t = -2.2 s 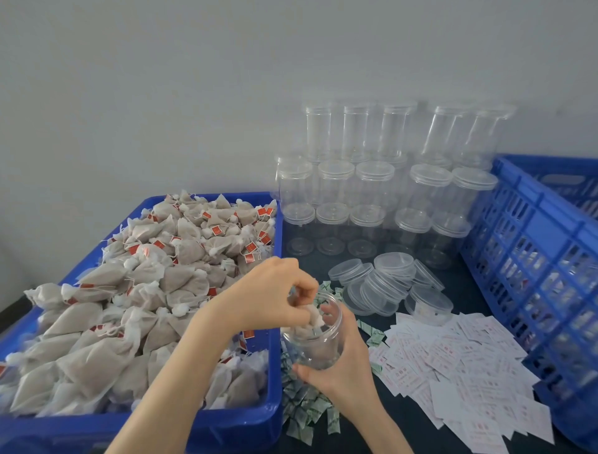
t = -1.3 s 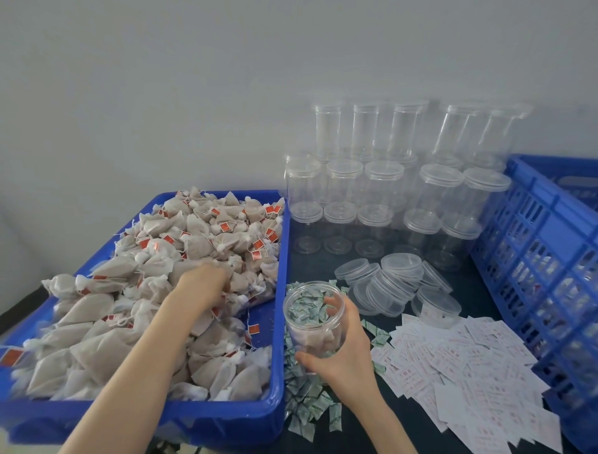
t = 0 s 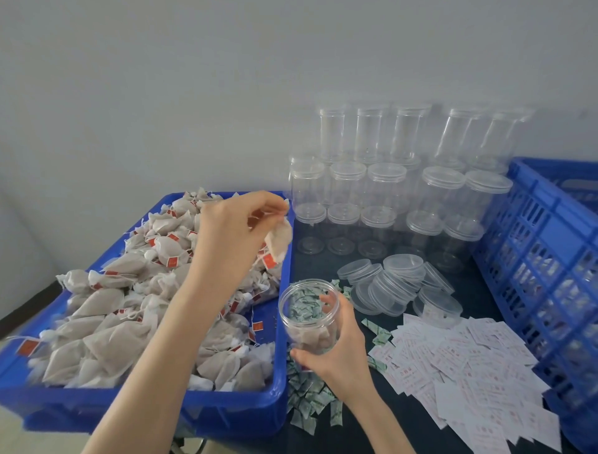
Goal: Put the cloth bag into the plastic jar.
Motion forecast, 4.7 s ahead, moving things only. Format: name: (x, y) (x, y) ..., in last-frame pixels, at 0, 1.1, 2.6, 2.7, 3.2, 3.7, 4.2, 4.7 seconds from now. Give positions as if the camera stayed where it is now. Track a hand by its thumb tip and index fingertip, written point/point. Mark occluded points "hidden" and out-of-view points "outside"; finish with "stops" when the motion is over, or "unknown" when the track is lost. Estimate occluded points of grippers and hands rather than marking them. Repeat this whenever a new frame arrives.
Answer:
clear plastic jar: (310, 318) (315, 319) (313, 316) (316, 316) (324, 325) (323, 326) (324, 317) (322, 318)
white cloth bag: (278, 239) (315, 325) (314, 323) (317, 323) hidden hidden hidden hidden
white cloth bag: hidden hidden (301, 243) (308, 246) (329, 314) (325, 331) stops
left hand: (274, 214)/(284, 207) (298, 288)/(306, 289) (297, 231)/(297, 221) (308, 236)/(308, 223) (326, 309)/(341, 305) (331, 310)/(339, 315) (208, 267)/(215, 261) (190, 270)/(194, 266)
right hand: (288, 357)/(321, 293) (291, 359)/(324, 294) (290, 356)/(325, 290) (292, 356)/(326, 291) (296, 356)/(330, 289) stops

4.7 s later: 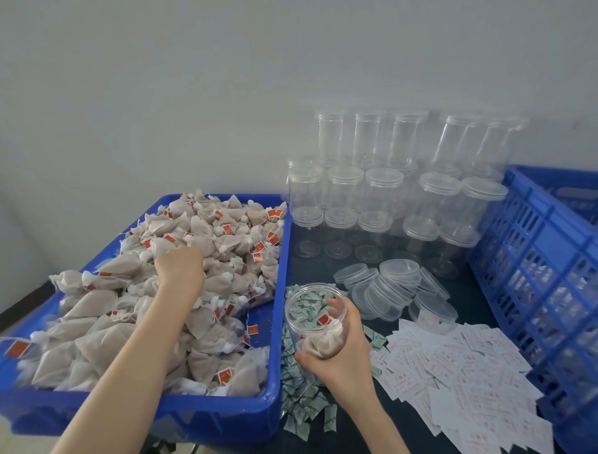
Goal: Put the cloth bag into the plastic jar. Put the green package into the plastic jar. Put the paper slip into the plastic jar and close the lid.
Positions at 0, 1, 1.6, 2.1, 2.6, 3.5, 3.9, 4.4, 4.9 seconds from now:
clear plastic jar: (317, 322) (316, 321) (341, 327) (370, 324) (396, 322) (397, 323) (400, 330) (416, 343) (435, 336)
white cloth bag: (324, 337) (323, 336) (345, 341) (376, 339) (403, 344) (404, 344) (406, 350) hidden hidden
white cloth bag: hidden (295, 257) (334, 318) (368, 315) (396, 316) (397, 318) (398, 325) (424, 329) (440, 330)
small green packet: hidden hidden hidden hidden hidden hidden (379, 292) (403, 315) (426, 337)
left hand: (185, 272)/(189, 268) (292, 242)/(306, 234) (351, 303)/(360, 310) (372, 300)/(378, 309) (331, 344)/(333, 332) (347, 320)/(353, 318) (394, 281)/(400, 278) (403, 322)/(419, 326) (410, 289)/(422, 288)
right hand: (292, 360)/(323, 301) (291, 359)/(323, 297) (312, 355)/(345, 294) (340, 350)/(376, 291) (369, 350)/(407, 298) (372, 355)/(407, 300) (372, 357)/(406, 307) (379, 363)/(422, 313) (403, 364)/(445, 316)

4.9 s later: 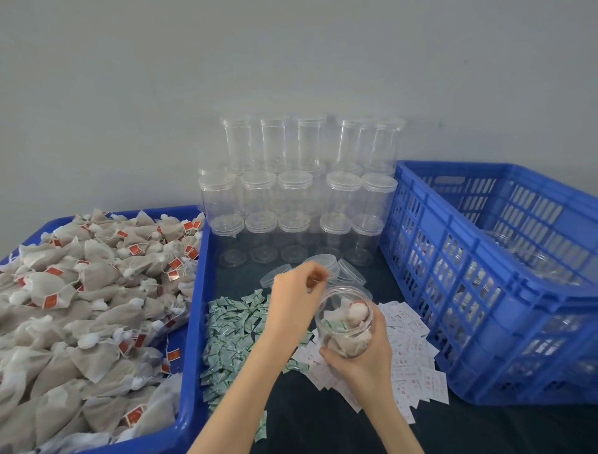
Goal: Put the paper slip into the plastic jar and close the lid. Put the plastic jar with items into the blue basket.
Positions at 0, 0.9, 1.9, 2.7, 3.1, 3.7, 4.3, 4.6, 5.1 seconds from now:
clear plastic jar: (345, 322) (396, 325) (369, 332) (344, 288) (348, 291) (405, 219) (467, 170) (464, 189) (450, 201)
white cloth bag: (349, 315) (399, 317) (378, 320) (351, 275) hidden hidden hidden hidden hidden
small green packet: (337, 325) (388, 327) hidden hidden hidden hidden hidden hidden hidden
white printed paper slip: hidden (342, 330) (366, 327) (336, 280) (342, 280) (407, 201) (468, 158) (462, 180) (441, 188)
left hand: (321, 282)/(329, 280) (333, 328)/(335, 328) (361, 311)/(367, 311) (366, 304)/(327, 230) (372, 302)/(316, 229) (373, 276)/(350, 235) (366, 284)/(380, 276) (363, 273)/(376, 266) (374, 221)/(386, 215)
right hand: (319, 355)/(352, 302) (364, 353)/(402, 308) (340, 363)/(371, 307) (360, 293)/(363, 246) (341, 299)/(335, 250) (403, 184)/(398, 165) (457, 145)/(474, 136) (451, 175)/(471, 176) (433, 191)/(450, 174)

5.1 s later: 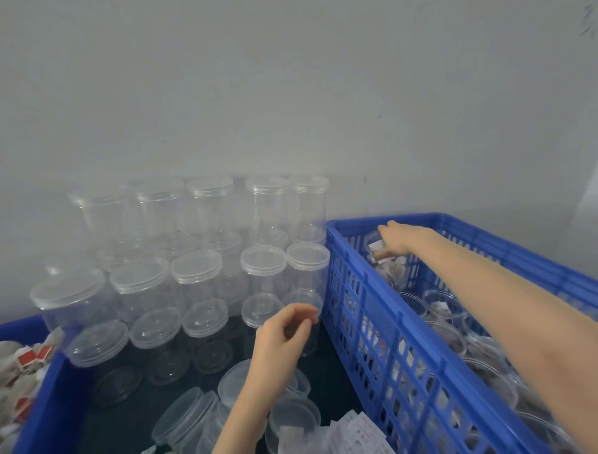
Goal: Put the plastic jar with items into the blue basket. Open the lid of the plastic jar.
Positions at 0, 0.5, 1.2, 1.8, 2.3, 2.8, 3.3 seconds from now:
clear plastic jar: (263, 278) (263, 278) (263, 278) (263, 278) (262, 276) (232, 327) (203, 411)
clear plastic lid: (263, 258) (263, 258) (263, 258) (263, 258) (259, 260) (226, 297) (183, 376)
left hand: (305, 322)/(319, 315) (306, 311)/(320, 303) (287, 318)/(301, 309) (238, 366)/(252, 355) (229, 387)/(244, 376) (238, 357)/(165, 297) (221, 425)/(166, 375)
right hand: (370, 255)/(384, 232) (372, 290)/(382, 259) (364, 253)/(365, 241) (257, 280)/(262, 256) (255, 282)/(257, 248) (234, 331)/(224, 280) outside/(216, 353)

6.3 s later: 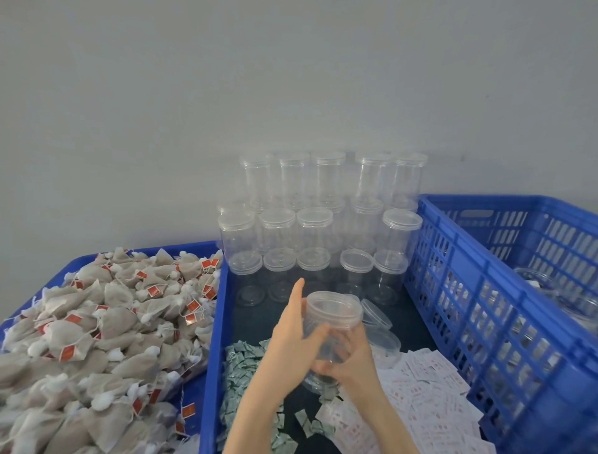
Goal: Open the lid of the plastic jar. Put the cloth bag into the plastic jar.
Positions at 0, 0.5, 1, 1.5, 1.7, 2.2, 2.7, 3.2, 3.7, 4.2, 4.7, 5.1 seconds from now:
clear plastic jar: (330, 337) (326, 335) (321, 345) (328, 326) (324, 342) (328, 328) (360, 324) (345, 333) (323, 338) (282, 335) (250, 367) (237, 369)
clear plastic lid: (334, 307) (326, 308) (323, 308) (326, 298) (326, 303) (313, 287) (281, 301) (287, 311) hidden hidden hidden hidden
left hand: (330, 322)/(305, 274) (349, 322)/(306, 278) (330, 325)/(297, 270) (349, 316)/(300, 268) (321, 317)/(303, 271) (335, 295)/(297, 265) (296, 298)/(268, 302) (299, 308)/(274, 313) (294, 304)/(282, 300) (232, 284)/(227, 274) (138, 366)/(151, 346) (160, 334)/(167, 307)
right hand: (304, 363)/(330, 313) (301, 356)/(317, 316) (308, 383)/(321, 315) (302, 351)/(336, 299) (313, 375)/(327, 311) (299, 356)/(340, 299) (331, 349)/(372, 299) (325, 368)/(355, 312) (301, 370)/(330, 306) (256, 371)/(290, 301) (224, 414)/(260, 324) (210, 421)/(247, 325)

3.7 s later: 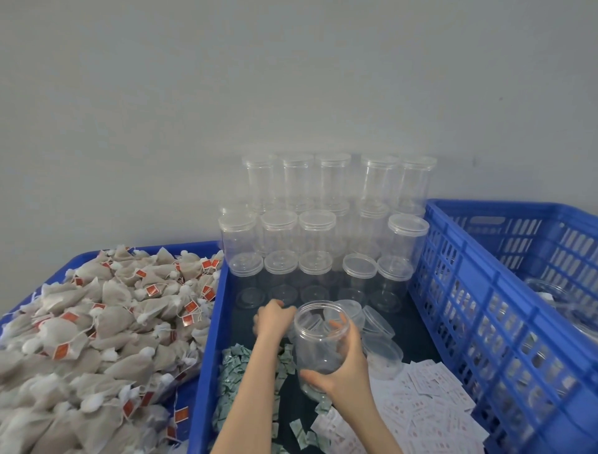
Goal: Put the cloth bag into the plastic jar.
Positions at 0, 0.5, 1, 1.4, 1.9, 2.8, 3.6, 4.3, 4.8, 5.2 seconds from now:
clear plastic jar: (320, 346) (278, 342) (243, 375) (229, 376) (221, 363) (226, 366) (232, 364) (234, 366) (235, 370) (232, 372)
white cloth bag: hidden hidden hidden (160, 339) (205, 306) (220, 386) (224, 383) (225, 388) (226, 393) (222, 395)
white cloth bag: hidden hidden hidden hidden hidden hidden (226, 327) (244, 381) (245, 386) (242, 386)
left hand: (294, 308)/(282, 304) (230, 287)/(225, 276) (132, 367)/(147, 347) (154, 336)/(162, 309) (202, 307)/(200, 278) (167, 364)/(172, 350) (219, 317)/(229, 310) (174, 377)/(178, 358) (157, 369)/(163, 352) (168, 293)/(177, 283)
right hand: (296, 380)/(330, 313) (249, 379)/(287, 307) (213, 424)/(255, 330) (198, 430)/(241, 331) (200, 405)/(223, 323) (201, 418)/(238, 330) (204, 414)/(242, 324) (208, 418)/(247, 327) (206, 425)/(247, 333) (204, 426)/(246, 333)

